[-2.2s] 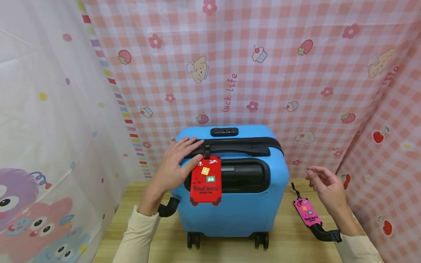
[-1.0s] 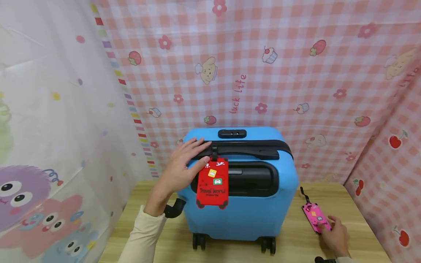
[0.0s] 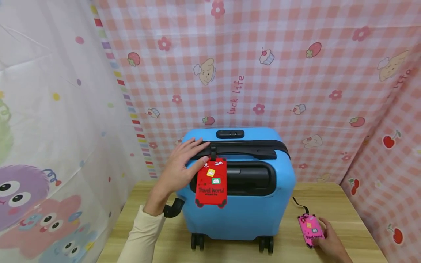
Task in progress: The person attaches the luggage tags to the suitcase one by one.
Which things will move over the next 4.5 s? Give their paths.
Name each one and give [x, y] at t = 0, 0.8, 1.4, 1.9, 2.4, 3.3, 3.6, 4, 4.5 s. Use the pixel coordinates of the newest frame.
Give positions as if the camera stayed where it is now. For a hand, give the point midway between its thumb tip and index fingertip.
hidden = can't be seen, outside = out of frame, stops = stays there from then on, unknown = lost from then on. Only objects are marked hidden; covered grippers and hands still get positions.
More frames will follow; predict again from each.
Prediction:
pink luggage tag: [311, 230] [315, 240] [316, 245] [309, 244] [306, 235] [302, 213] [303, 206] [305, 199] [309, 193]
right hand: [311, 224] [302, 226] [304, 227] [301, 224] [300, 214] [297, 191] [299, 184] [301, 176] [303, 170]

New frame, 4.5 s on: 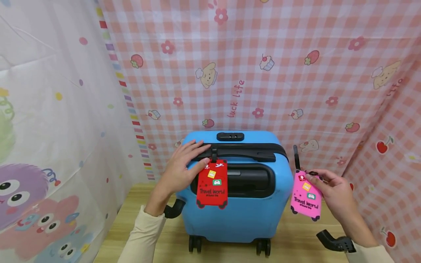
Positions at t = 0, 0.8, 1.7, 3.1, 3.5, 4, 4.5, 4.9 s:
pink luggage tag: [307, 195] [302, 193] [285, 212] [256, 187] [257, 182] [257, 185] [252, 187] [252, 188]
right hand: [301, 172] [295, 166] [273, 178] [248, 159] [246, 155] [247, 158] [245, 159] [244, 160]

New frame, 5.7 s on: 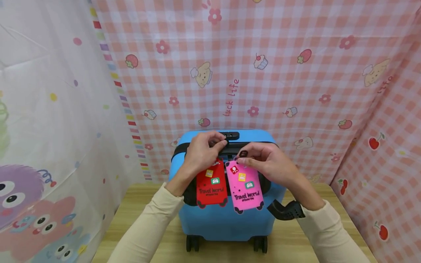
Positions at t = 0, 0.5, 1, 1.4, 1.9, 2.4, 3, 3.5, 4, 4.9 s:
pink luggage tag: [244, 186] [241, 179] [239, 177] [239, 179] [236, 179] stops
left hand: [225, 141] [229, 135] [232, 136] [230, 133] [230, 137] [230, 142] [231, 144] [230, 145] [231, 146] [231, 149]
right hand: [236, 159] [237, 157] [233, 156] [232, 155] [230, 155] [232, 151] [233, 149] [237, 145] [238, 146] [234, 147]

